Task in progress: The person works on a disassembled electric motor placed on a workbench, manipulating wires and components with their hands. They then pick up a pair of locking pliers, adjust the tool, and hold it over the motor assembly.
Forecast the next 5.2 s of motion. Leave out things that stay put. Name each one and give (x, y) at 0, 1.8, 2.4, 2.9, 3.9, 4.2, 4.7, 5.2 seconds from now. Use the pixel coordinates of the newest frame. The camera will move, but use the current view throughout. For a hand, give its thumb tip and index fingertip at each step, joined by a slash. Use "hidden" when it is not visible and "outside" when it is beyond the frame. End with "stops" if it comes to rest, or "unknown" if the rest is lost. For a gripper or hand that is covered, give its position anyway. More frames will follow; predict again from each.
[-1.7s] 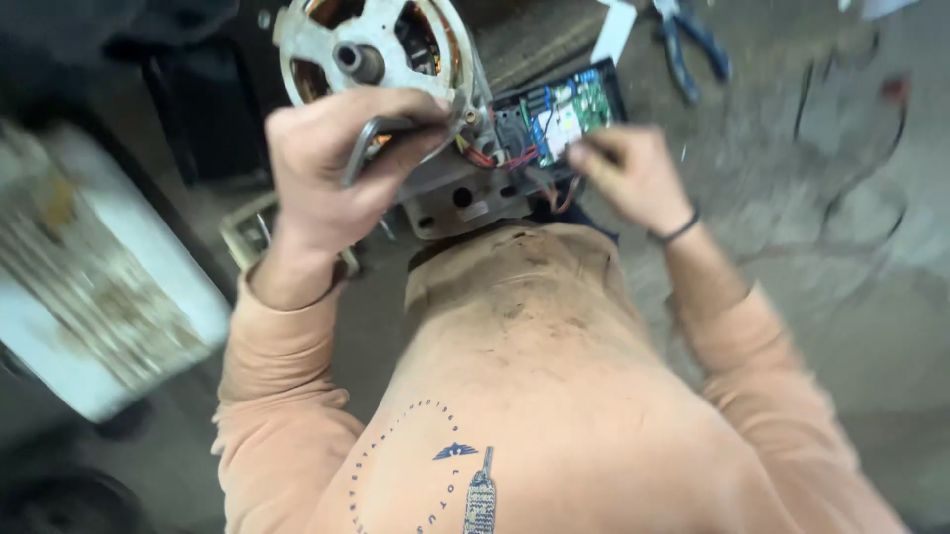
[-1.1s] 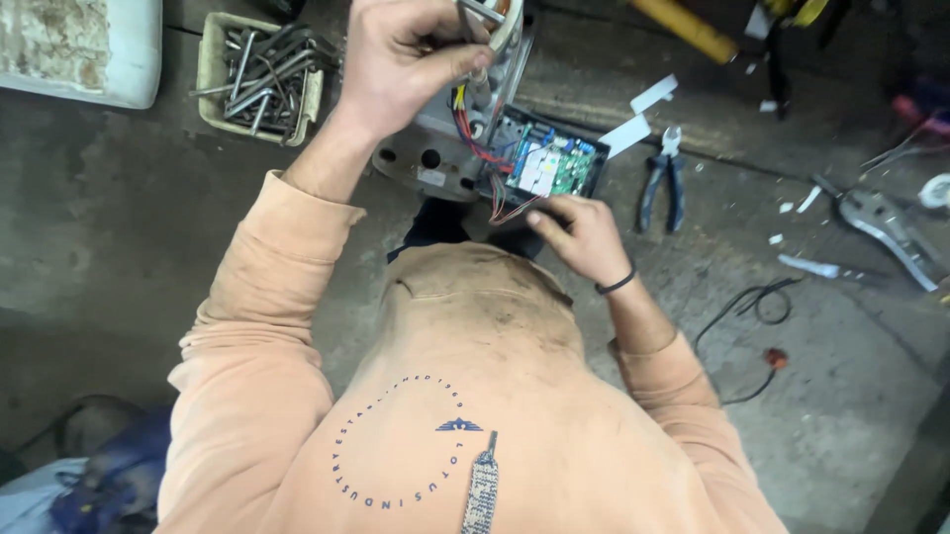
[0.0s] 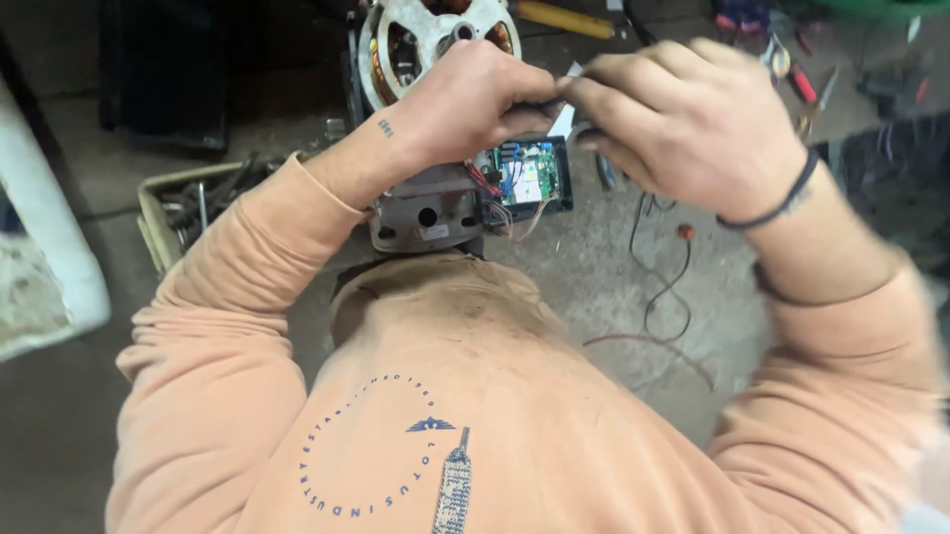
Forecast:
L-shaped metal socket wrench: (561, 95) hidden hidden (591, 114) (584, 112) (586, 107) (590, 101) (589, 97)
left hand: (548, 130)/(546, 108) (565, 124)/(567, 112) (565, 130)/(560, 116) (569, 131)/(575, 113) stops
right hand: (602, 109)/(600, 44) (616, 85)/(570, 37) (604, 164)/(596, 58) (615, 133)/(611, 81) (585, 149)/(603, 95) (616, 150)/(631, 116) (618, 142)/(610, 91) (606, 117)/(611, 108)

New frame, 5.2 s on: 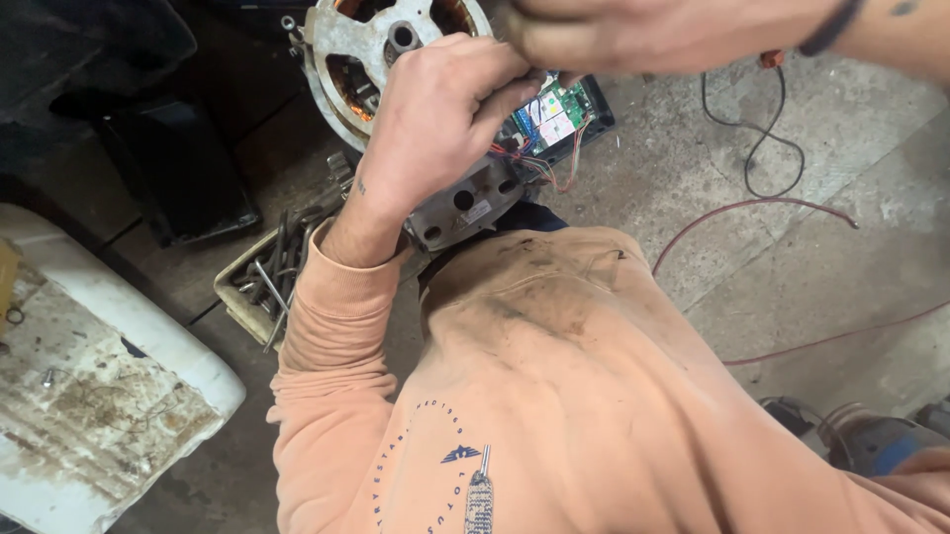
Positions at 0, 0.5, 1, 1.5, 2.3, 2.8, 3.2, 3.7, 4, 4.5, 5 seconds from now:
L-shaped metal socket wrench: (539, 45) (535, 44) (478, 89) (497, 108) (486, 124) (471, 95) (473, 92) (487, 88) (482, 129) (478, 107) (499, 85)
left hand: (532, 89)/(526, 71) (522, 80)/(514, 56) (478, 122)/(468, 100) (493, 161)/(486, 126) (483, 149)/(472, 125) (472, 134)/(457, 114) (479, 123)/(470, 103) (471, 137)/(470, 116) (482, 151)/(476, 127) (488, 145)/(475, 124) (501, 136)/(498, 119)
right hand: (568, 54)/(572, 38) (557, 77)/(547, 38) (441, 91)/(494, 57) (510, 137)/(469, 125) (520, 96)/(464, 48) (449, 56)/(462, 18) (496, 57)/(448, 108) (517, 160)/(439, 137) (510, 101)/(491, 41) (465, 70)/(475, 60) (528, 123)/(486, 135)

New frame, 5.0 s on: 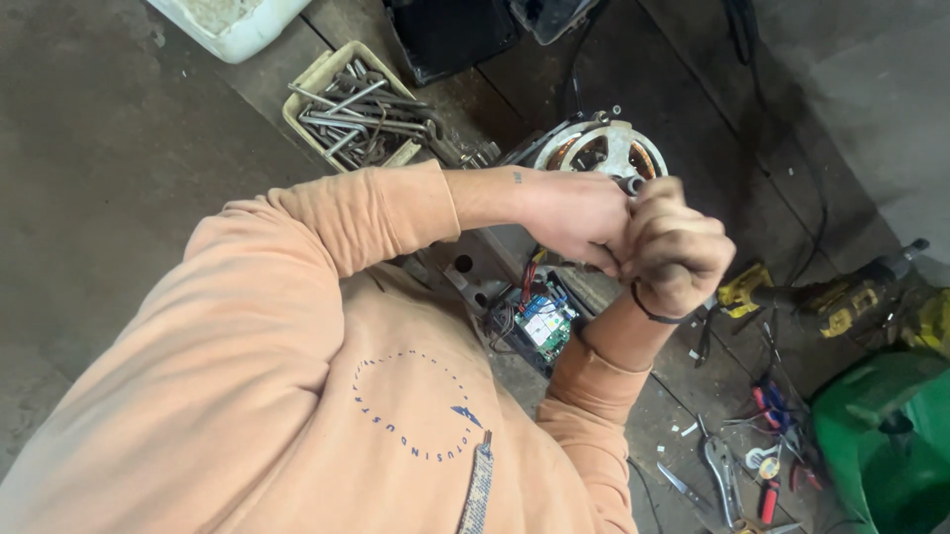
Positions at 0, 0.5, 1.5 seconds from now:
L-shaped metal socket wrench: (658, 265) (693, 276) (715, 341)
left hand: (608, 279)/(616, 274) (648, 284)/(662, 271) (689, 184)/(697, 205)
right hand: (673, 284)/(634, 261) (777, 272)/(779, 277) (750, 386)/(803, 382)

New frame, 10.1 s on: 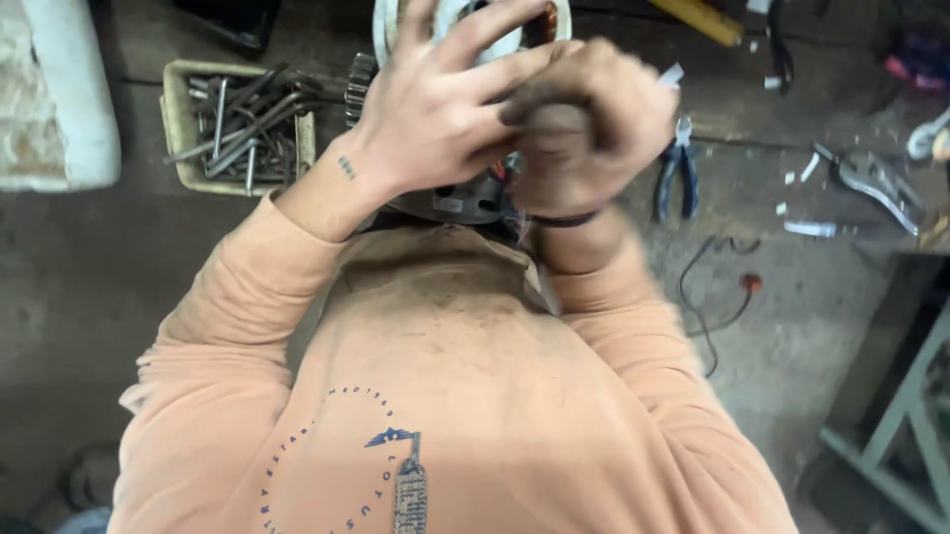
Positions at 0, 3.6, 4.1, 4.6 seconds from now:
right hand: (520, 73)/(529, 89) (728, 128)/(721, 142) (727, 130)/(719, 140) (717, 141)/(712, 153)

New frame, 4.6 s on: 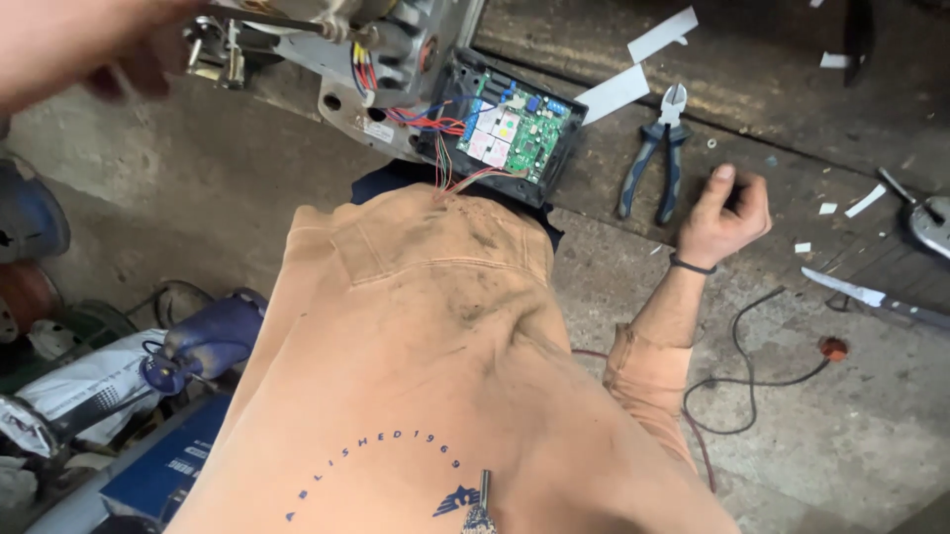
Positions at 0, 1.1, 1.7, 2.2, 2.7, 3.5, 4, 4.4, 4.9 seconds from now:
L-shaped metal socket wrench: (260, 19) hidden hidden hidden hidden hidden (535, 59) (539, 2) outside
left hand: (135, 3)/(107, 51) (199, 49)/(191, 5) outside/(218, 18) outside outside (318, 52)/(307, 24) (349, 129)/(352, 95) (279, 99)/(291, 66) outside
right hand: (727, 166)/(723, 185) (732, 169)/(726, 188) (729, 163)/(725, 182) (707, 175)/(703, 199) (680, 191)/(682, 209) (683, 171)/(686, 202) (652, 131)/(661, 131) (538, 78)/(541, 59) outside

